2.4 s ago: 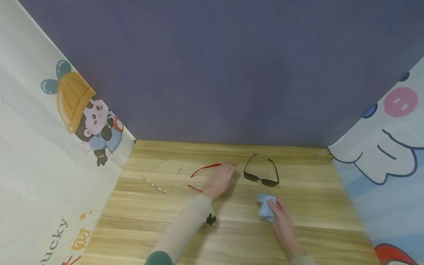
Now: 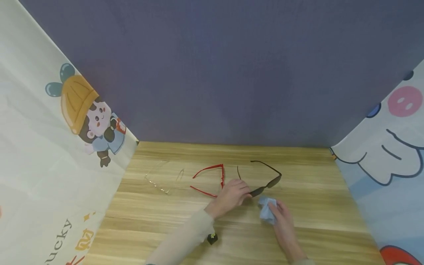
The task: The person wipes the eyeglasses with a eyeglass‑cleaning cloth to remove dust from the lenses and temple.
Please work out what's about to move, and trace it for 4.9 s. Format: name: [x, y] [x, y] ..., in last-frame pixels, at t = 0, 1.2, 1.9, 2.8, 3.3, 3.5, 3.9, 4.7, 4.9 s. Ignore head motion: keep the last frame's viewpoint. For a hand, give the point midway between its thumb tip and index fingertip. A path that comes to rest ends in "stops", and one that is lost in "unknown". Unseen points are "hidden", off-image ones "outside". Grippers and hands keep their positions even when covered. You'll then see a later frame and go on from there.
black sunglasses: [265, 185] [252, 189] [252, 190] [249, 188] [248, 187] stops
light blue cleaning cloth: [267, 209] [257, 201] [249, 205] [250, 202] [253, 198] [253, 196] [245, 200] stops
left hand: [255, 196] [242, 208] [242, 209] [240, 208] stops
right hand: [273, 205] [256, 202] [244, 211] [245, 207] [252, 200] [251, 196] [241, 207] stops

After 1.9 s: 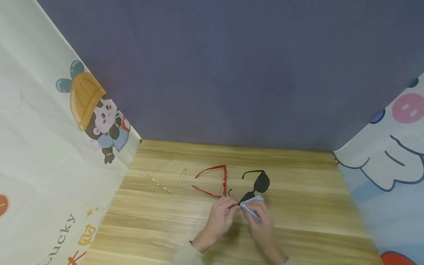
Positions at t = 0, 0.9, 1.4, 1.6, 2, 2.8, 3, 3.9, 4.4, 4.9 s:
black sunglasses: [255, 191] [253, 188] [251, 188] [251, 187] [250, 186] [249, 187] [249, 187] [250, 188] [246, 189] [250, 194]
light blue cleaning cloth: [251, 205] [252, 203] [256, 199] [256, 197] [248, 201] [248, 201] [247, 201] [256, 199] [261, 195] [262, 192]
right hand: [246, 211] [248, 207] [254, 201] [254, 197] [244, 207] [245, 205] [243, 208] [256, 197] [262, 193] [261, 191]

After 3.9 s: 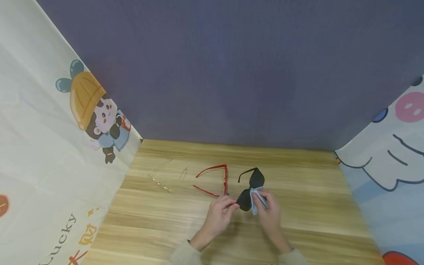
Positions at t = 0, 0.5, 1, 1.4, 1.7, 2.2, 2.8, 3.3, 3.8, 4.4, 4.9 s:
black sunglasses: [250, 188] [247, 189] [251, 194] stops
light blue cleaning cloth: [257, 199] [262, 195] [263, 192] [268, 188] [263, 192] [267, 192] [262, 194] [266, 192] [261, 198] [269, 193] [262, 199]
right hand: [257, 197] [263, 193] [262, 191] [270, 186] [263, 191] [267, 190] [262, 193] [268, 191] [261, 195] [270, 191] [262, 199]

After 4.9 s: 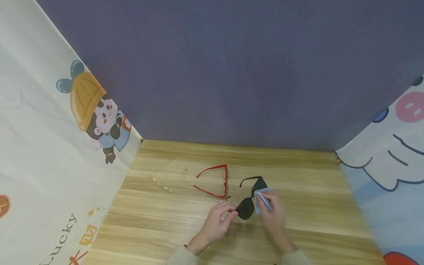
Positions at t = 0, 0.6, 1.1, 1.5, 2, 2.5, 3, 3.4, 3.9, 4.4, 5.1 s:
black sunglasses: [252, 197] [250, 197] [250, 198] [247, 196] stops
light blue cleaning cloth: [262, 199] [258, 202] [256, 203] [256, 203] [246, 198] [241, 201] [242, 199] [245, 198] [243, 199] [244, 200] [246, 200]
right hand: [262, 199] [257, 203] [255, 206] [256, 206] [243, 201] [238, 208] [239, 206] [242, 205] [241, 206] [240, 208] [243, 205]

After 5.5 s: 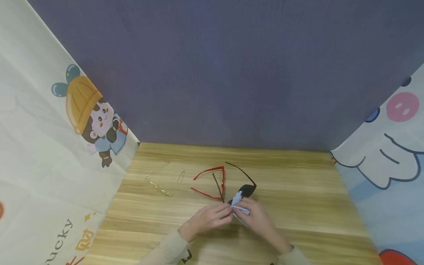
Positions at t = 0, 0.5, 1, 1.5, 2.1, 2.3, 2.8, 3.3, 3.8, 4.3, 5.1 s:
black sunglasses: [241, 197] [241, 198] [241, 198] [241, 202] [241, 204] stops
light blue cleaning cloth: [239, 204] [242, 201] [251, 191] [247, 193] [251, 191] [252, 190] [243, 194] [245, 191] [242, 194] [246, 192] [246, 191]
right hand: [235, 211] [238, 206] [256, 189] [250, 195] [255, 194] [254, 194] [248, 202] [251, 198] [247, 201] [250, 201] [252, 199]

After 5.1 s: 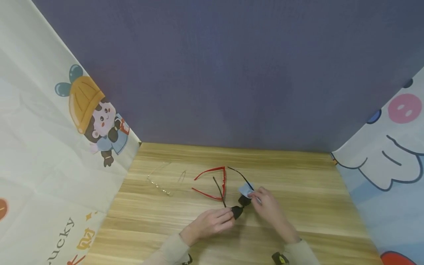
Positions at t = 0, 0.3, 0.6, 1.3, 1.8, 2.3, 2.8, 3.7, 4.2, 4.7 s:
black sunglasses: [241, 206] [242, 206] [242, 201] [242, 190] [243, 179] [242, 182] [234, 188] [224, 187] [229, 185] [222, 183]
light blue cleaning cloth: [247, 191] [245, 196] [250, 192] [266, 188] [253, 202] [236, 210] [237, 213] [238, 228] [231, 211] [241, 221]
left hand: [234, 222] [234, 219] [236, 218] [234, 202] [236, 195] [238, 192] [236, 194] [224, 189] [230, 192] [222, 186]
right hand: [253, 200] [250, 202] [254, 195] [277, 193] [259, 202] [242, 204] [241, 204] [239, 221] [234, 204] [240, 215]

